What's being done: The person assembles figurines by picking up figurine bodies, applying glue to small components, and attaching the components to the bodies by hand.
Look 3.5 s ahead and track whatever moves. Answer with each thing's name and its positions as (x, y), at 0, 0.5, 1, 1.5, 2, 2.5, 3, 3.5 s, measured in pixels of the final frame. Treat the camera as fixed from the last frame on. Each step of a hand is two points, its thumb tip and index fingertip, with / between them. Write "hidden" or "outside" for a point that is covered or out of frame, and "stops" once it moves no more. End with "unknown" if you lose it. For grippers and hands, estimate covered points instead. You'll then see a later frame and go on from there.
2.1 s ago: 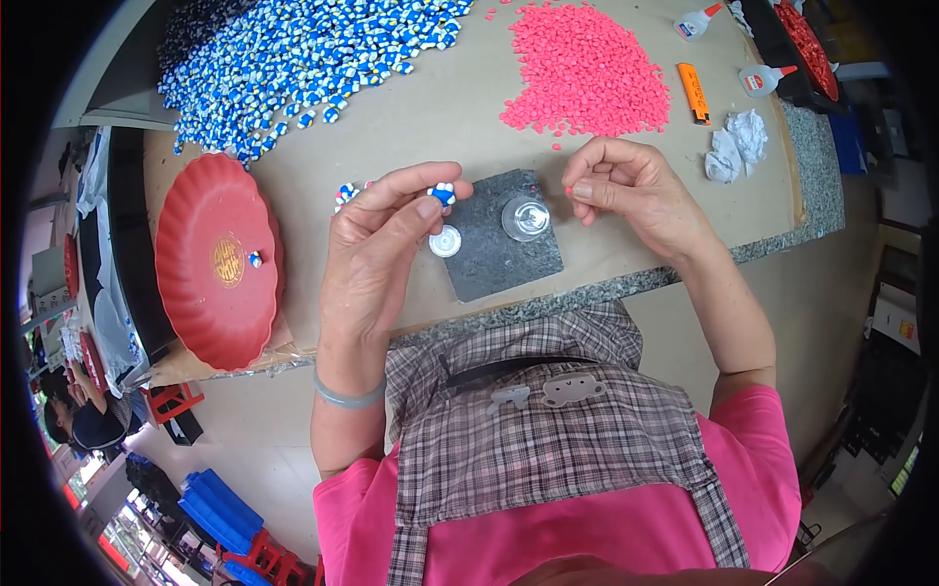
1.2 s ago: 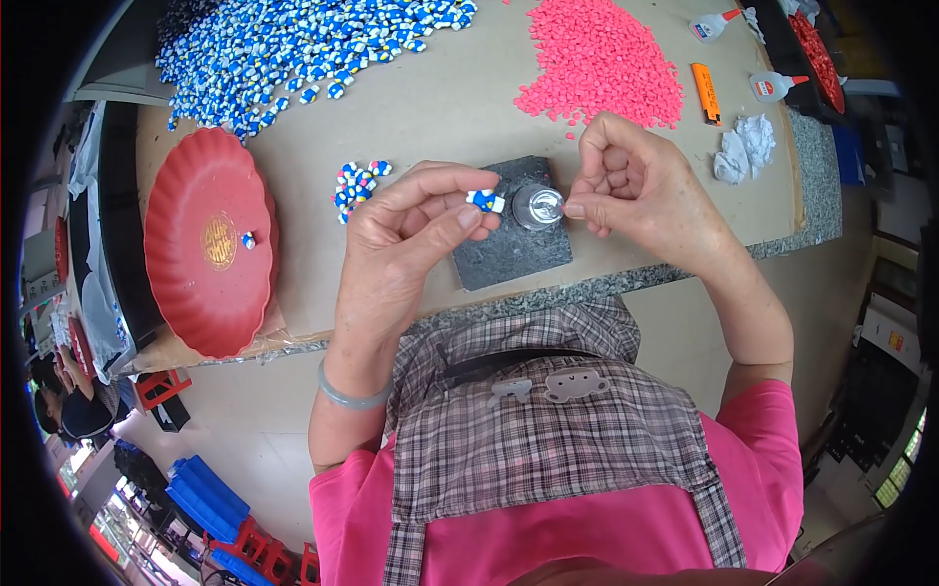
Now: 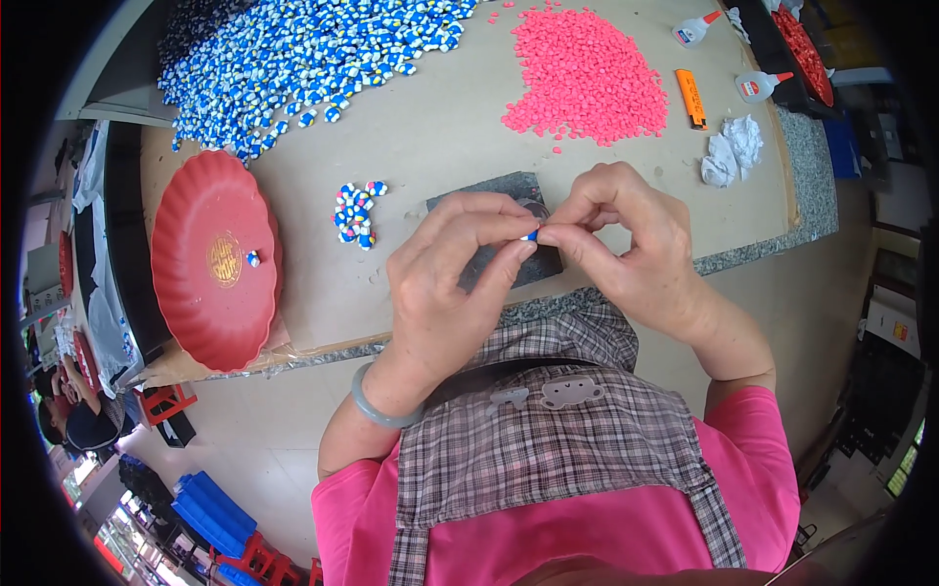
left hand: (519, 241)/(519, 226) (375, 234)/(367, 204) (341, 329)/(327, 319) (342, 348)/(327, 345) (351, 334)/(338, 332) (366, 323)/(349, 325) (342, 345)/(340, 349) (337, 355)/(337, 356)
right hand: (550, 225)/(576, 206) (583, 140)/(575, 131) (574, 107)/(568, 99) (582, 97)/(583, 91) (603, 95)/(601, 88) (612, 100)/(616, 92) (623, 93)/(630, 84) (625, 89)/(625, 82)

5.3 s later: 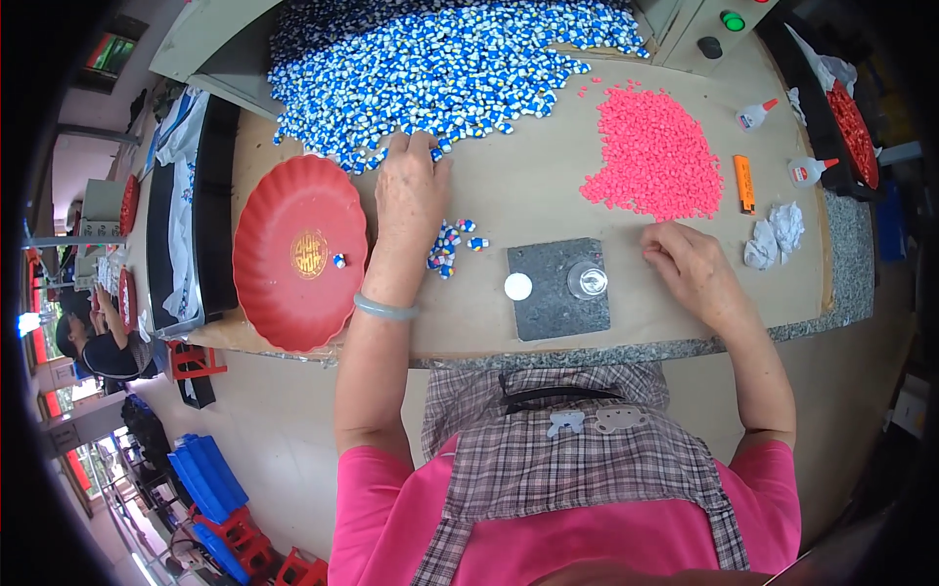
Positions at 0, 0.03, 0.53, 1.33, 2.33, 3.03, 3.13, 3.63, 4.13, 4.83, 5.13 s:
blue and white figurine body: hidden hidden (476, 202) (510, 281) (582, 293) (590, 300) (591, 300) (455, 255) hidden hidden hidden
blue and white figurine body: (505, 127) (505, 127) (505, 127) (505, 127) (505, 127) (505, 127) (505, 127) (505, 127) (487, 137) (461, 152) (520, 224)
small pink component: hidden hidden (639, 269) (612, 284) (594, 296) hidden hidden hidden hidden hidden hidden
left hand: (438, 161)/(433, 147) (440, 160)/(434, 146) (480, 208)/(476, 185) (496, 277)/(505, 261) (574, 302)/(577, 282) (583, 301)/(584, 290) (583, 301)/(587, 290) (441, 261)/(451, 247) (460, 178)/(469, 156) (454, 159)/(460, 142) (513, 235)/(524, 204)
right hand: (656, 253)/(655, 242) (656, 253)/(655, 241) (647, 263)/(657, 244) (620, 280)/(636, 263) (603, 296)/(631, 272) (605, 294)/(628, 278) (605, 294)/(628, 278) (670, 222)/(671, 218) (648, 221)/(650, 213) (646, 230)/(645, 221) (653, 236)/(655, 236)

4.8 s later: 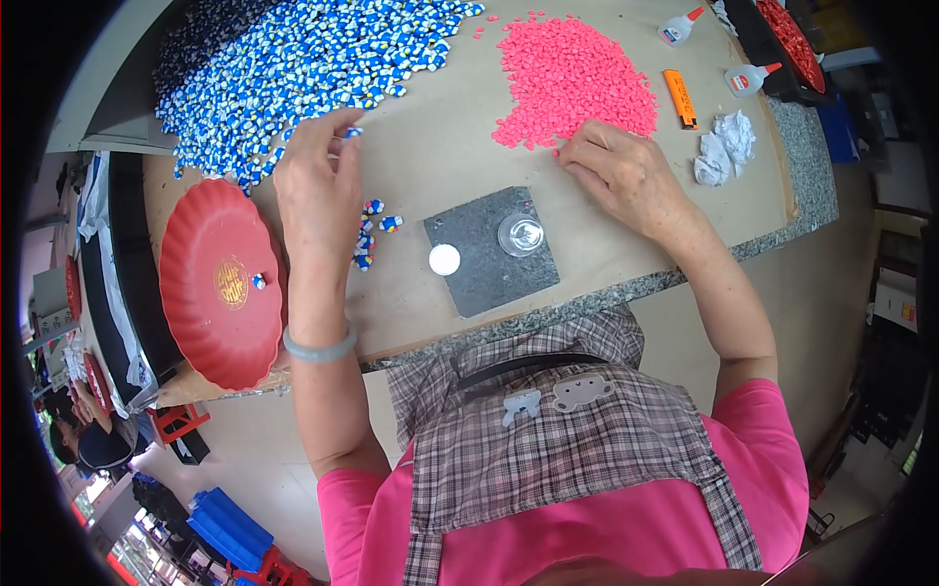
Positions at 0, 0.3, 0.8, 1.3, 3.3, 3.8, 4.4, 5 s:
blue and white figurine body: (352, 132) (424, 195) (433, 218) (416, 218) (458, 248) (486, 249) (514, 258) (472, 252)
small pink component: hidden hidden (543, 194) (615, 191) hidden hidden hidden hidden
small pink component: hidden hidden hidden hidden (543, 235) (539, 240) (519, 252) (484, 251)
left hand: (344, 142)/(346, 121) (420, 207)/(425, 169) (429, 223)/(436, 197) (409, 226)/(413, 201) (452, 255)/(454, 225) (485, 264)/(482, 229) (513, 266)/(509, 243) (466, 258)/(460, 242)
right hand: (577, 165)/(573, 156) (586, 171)/(588, 170) (576, 189)/(572, 188) (619, 144)/(613, 135) (551, 234)/(569, 205) (546, 237)/(565, 200) (530, 255)/(558, 222) (570, 202)/(578, 184)

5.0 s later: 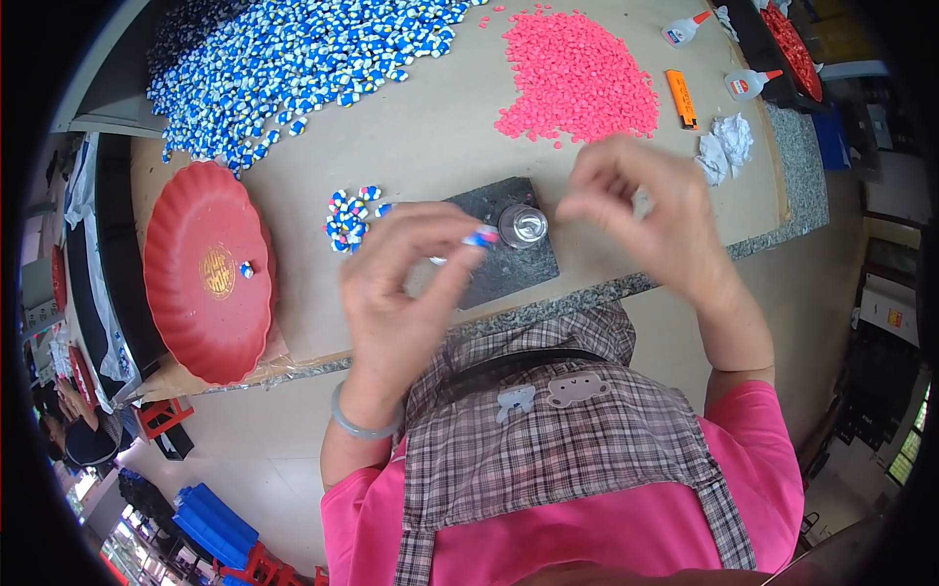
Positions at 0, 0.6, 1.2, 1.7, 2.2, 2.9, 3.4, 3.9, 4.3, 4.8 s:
blue and white figurine body: (478, 239) (414, 252) (414, 252) (414, 252) (414, 252) hidden hidden hidden hidden hidden
blue and white figurine body: hidden hidden hidden hidden hidden (361, 230) (384, 246) (426, 252) (454, 260) (490, 246)
small pink component: (491, 237) (413, 244) (413, 244) (413, 244) (413, 244) hidden hidden hidden hidden hidden
left hand: (469, 246)/(465, 228) (338, 166)/(340, 141) (350, 95)/(345, 90) (422, 324)/(433, 313) (387, 268)/(397, 248) (352, 226)/(361, 211) (379, 253)/(387, 223) (419, 262)/(426, 234) (447, 271)/(449, 240) (483, 263)/(483, 228)
right hand: (579, 192)/(589, 175) (575, 153)/(572, 147) (570, 165)/(564, 155) (570, 161)/(569, 151) (577, 165)/(582, 159) (584, 172)/(585, 165) (594, 181)/(591, 173) (564, 216)/(581, 198) (553, 216)/(575, 197) (561, 228)/(589, 204)

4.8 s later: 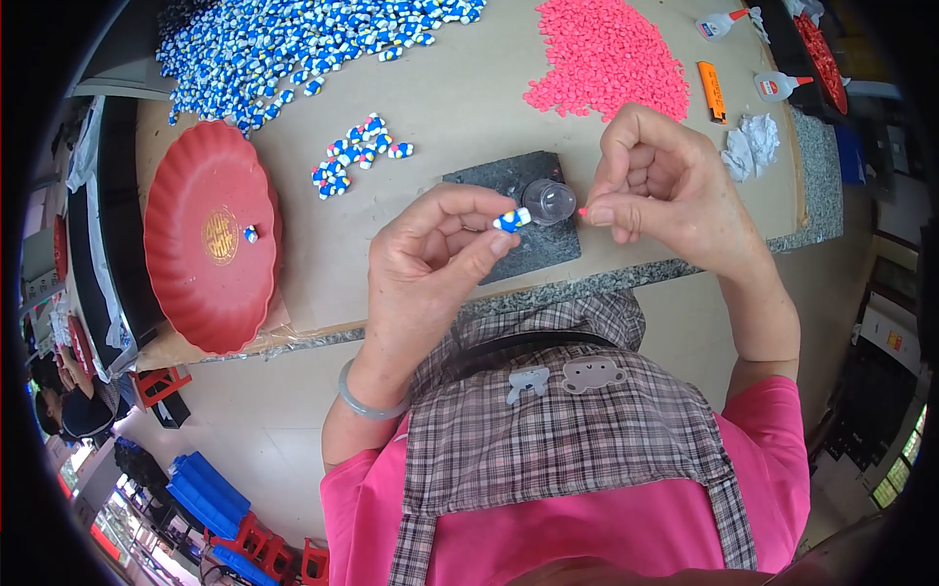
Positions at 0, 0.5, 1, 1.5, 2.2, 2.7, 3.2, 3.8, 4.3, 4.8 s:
blue and white figurine body: (512, 220) (544, 224) (529, 228) (357, 194) hidden hidden hidden hidden (352, 196) (352, 196)
blue and white figurine body: hidden hidden hidden hidden hidden hidden hidden (438, 165) (497, 202) (543, 213)
small pink component: (581, 212) (557, 225) (537, 229) hidden hidden hidden hidden hidden hidden hidden
small pink component: hidden hidden hidden hidden hidden hidden (618, 176) (578, 200) (578, 206) (560, 216)
left hand: (503, 238)/(507, 201) (535, 238)/(544, 204) (499, 233)/(506, 208) (346, 203)/(347, 182) (377, 176)/(384, 149) (388, 114)/(390, 90) (420, 38)/(425, 26) (428, 179)/(431, 157) (492, 219)/(489, 184) (530, 226)/(537, 192)
right hand: (589, 206)/(620, 184) (565, 227)/(596, 205) (578, 210)/(598, 195) (638, 137)/(643, 131) (639, 139)/(641, 133) (631, 150)/(638, 148) (627, 172)/(619, 167) (582, 197)/(602, 183) (583, 204)/(614, 180) (569, 217)/(603, 192)

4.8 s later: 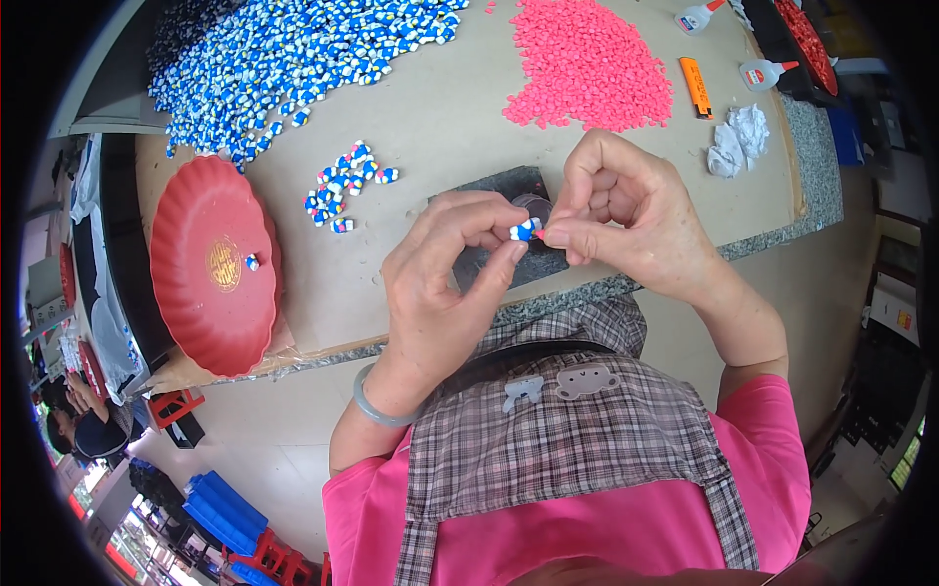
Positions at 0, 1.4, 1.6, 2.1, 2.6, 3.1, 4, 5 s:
blue and white figurine body: hidden hidden hidden (427, 97) (425, 145) (458, 185) (529, 220) hidden
left hand: (513, 243)/(515, 210) (375, 83)/(379, 62) (389, 71)/(396, 60) (406, 91)/(421, 80) (417, 149)/(426, 118) (452, 199)/(452, 161) (529, 231)/(524, 207) (377, 99)/(385, 72)
right hand: (549, 233)/(581, 206) (598, 146)/(594, 139) (600, 158)/(596, 153) (571, 208)/(579, 194) (560, 215)/(577, 195) (567, 215)/(582, 192) (546, 217)/(566, 187) (583, 132)/(576, 123)

